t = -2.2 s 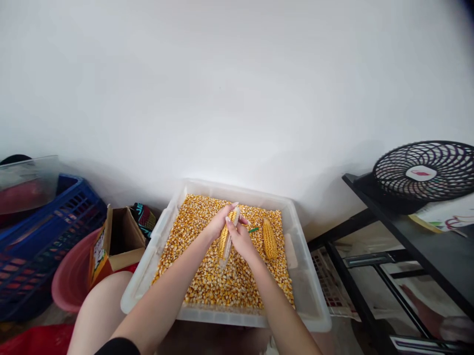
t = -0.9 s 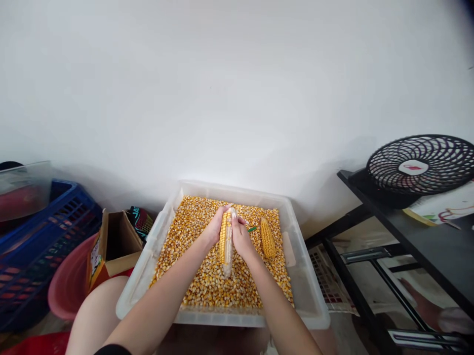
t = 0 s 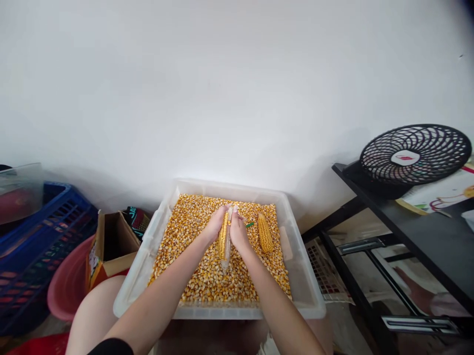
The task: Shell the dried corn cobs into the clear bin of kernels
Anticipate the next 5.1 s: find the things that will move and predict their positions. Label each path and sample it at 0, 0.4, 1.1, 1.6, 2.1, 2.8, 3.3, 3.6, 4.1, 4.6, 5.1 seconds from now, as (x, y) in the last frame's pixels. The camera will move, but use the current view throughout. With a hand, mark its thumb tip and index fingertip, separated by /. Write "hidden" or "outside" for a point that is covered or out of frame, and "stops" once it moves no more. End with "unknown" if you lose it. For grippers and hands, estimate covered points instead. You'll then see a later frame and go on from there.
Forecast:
partly shelled corn cob: (225, 238) (221, 234) (205, 216) (204, 217) (204, 222) (218, 232) (218, 230) (220, 231) (221, 234) (224, 235) (226, 235)
left hand: (229, 207)/(236, 211) (220, 201)/(228, 206) (193, 192)/(200, 196) (196, 191)/(201, 196) unknown
right hand: (233, 209)/(221, 221) (228, 211)/(216, 222) (213, 225)/(208, 217) (210, 228)/(205, 230) (206, 234)/(203, 235) (212, 246)/(214, 245) (219, 243)/(215, 242) (219, 236)/(217, 234) (222, 239)/(220, 239) (220, 238)/(223, 243) (224, 233)/(225, 240)

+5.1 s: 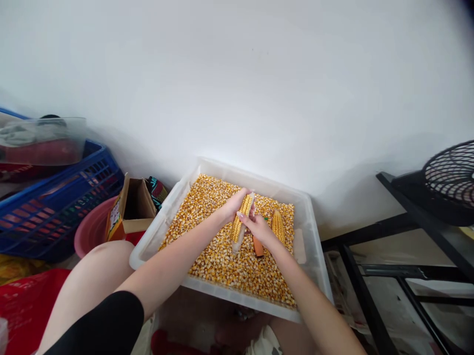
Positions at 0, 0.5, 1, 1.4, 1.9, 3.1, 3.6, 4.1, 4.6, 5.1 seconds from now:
partly shelled corn cob: (242, 219) (240, 219) (241, 223) (238, 224) (241, 226) (241, 228) (240, 229) (243, 229) (242, 229) (242, 224)
left hand: (250, 190)/(254, 199) (248, 188)/(253, 198) (251, 192)/(258, 202) (247, 190)/(252, 201) (251, 195)/(262, 207) (253, 198)/(264, 209) (253, 199)/(263, 210) (255, 197)/(262, 207) (253, 197)/(262, 208) (249, 193)/(259, 202)
right hand: (241, 216)/(239, 224) (241, 213)/(239, 222) (242, 210)/(242, 222) (244, 210)/(237, 219) (242, 209)/(236, 214) (247, 205)/(238, 211) (250, 206)/(239, 213) (254, 202)/(242, 209) (249, 204)/(239, 210) (245, 205)/(237, 204)

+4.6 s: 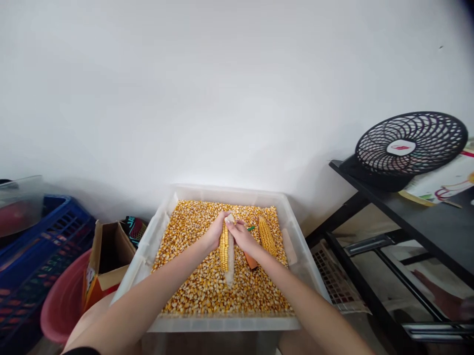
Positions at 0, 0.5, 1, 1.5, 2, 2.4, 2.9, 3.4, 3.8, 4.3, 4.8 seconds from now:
partly shelled corn cob: (227, 248) (226, 244) (224, 243) (220, 242) (220, 242) (217, 236) (216, 236) (215, 235) (222, 243) (221, 247) (222, 247)
left hand: (231, 214)/(242, 222) (226, 210)/(238, 216) (226, 211)/(238, 220) (224, 210)/(237, 220) (223, 209)/(235, 220) (218, 205)/(229, 214) (217, 204)/(226, 213) (217, 204)/(226, 213) (226, 210)/(236, 221) (227, 212)/(239, 225) (231, 212)/(245, 224)
right hand: (227, 221)/(221, 230) (224, 224)/(218, 224) (220, 234)/(218, 231) (216, 244)/(216, 227) (213, 247)/(215, 223) (213, 248)/(213, 229) (212, 254)/(211, 229) (213, 262)/(211, 228) (218, 232)/(216, 227) (224, 231)/(218, 234) (223, 230)/(221, 236)

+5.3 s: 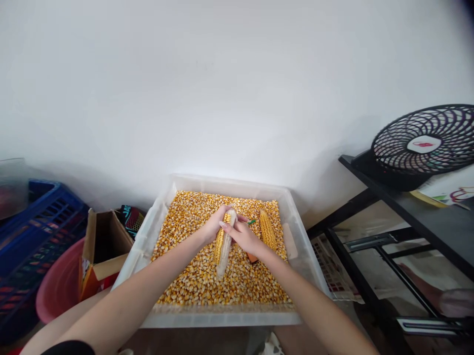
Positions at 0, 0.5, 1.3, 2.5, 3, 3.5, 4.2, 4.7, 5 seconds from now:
partly shelled corn cob: (224, 242) (227, 242) (230, 242) (238, 224) (241, 225) (240, 224) (235, 221) stops
left hand: (233, 207)/(246, 219) (234, 206)/(247, 218) (232, 205)/(244, 215) (231, 199)/(231, 202) (228, 197)/(230, 202) (236, 205)/(234, 204) (235, 207)/(234, 204) (237, 205)/(234, 200) (234, 208)/(234, 211)
right hand: (223, 228)/(224, 232) (227, 220)/(224, 227) (240, 211)/(229, 226) (231, 232)/(239, 235) (231, 232)/(235, 232) (232, 232)/(240, 234) (240, 209)/(234, 227) (242, 206)/(231, 227) (237, 208)/(224, 216)

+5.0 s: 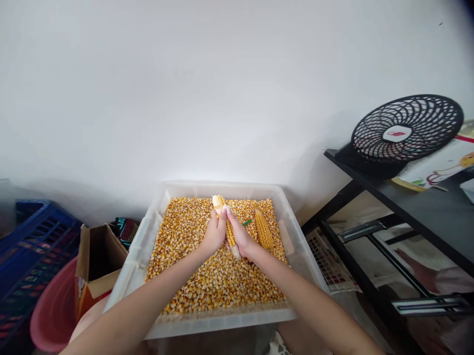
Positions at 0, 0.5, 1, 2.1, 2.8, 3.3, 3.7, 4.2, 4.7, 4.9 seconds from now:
partly shelled corn cob: (227, 225) (226, 226) (229, 222) (227, 222) (232, 224) (235, 221) (228, 212) (220, 207) stops
left hand: (225, 211)/(227, 214) (220, 215)/(226, 208) (232, 214)/(236, 212) (224, 212)/(229, 207) (227, 212)/(237, 226) (236, 214)/(240, 228) (224, 207)/(231, 224) (221, 208)/(225, 212) (212, 204)/(226, 206) (220, 206)/(226, 206)
right hand: (229, 211)/(217, 220) (229, 211)/(217, 217) (237, 209)/(225, 212) unknown

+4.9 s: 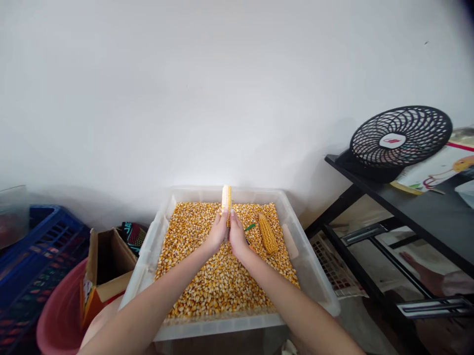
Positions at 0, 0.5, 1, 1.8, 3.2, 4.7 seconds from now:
partly shelled corn cob: (227, 210) (228, 207) (226, 208) (227, 210) (239, 218) (232, 220)
left hand: (227, 210)/(232, 210) (229, 209)/(234, 213) (219, 207)/(229, 216) (220, 206)/(226, 223) (241, 220)/(242, 221) (232, 216)/(239, 221)
right hand: (232, 213)/(226, 210) (232, 210)/(229, 201) (229, 214)/(229, 203) (233, 210)/(224, 208) (251, 205)/(241, 206) (242, 206)/(228, 212)

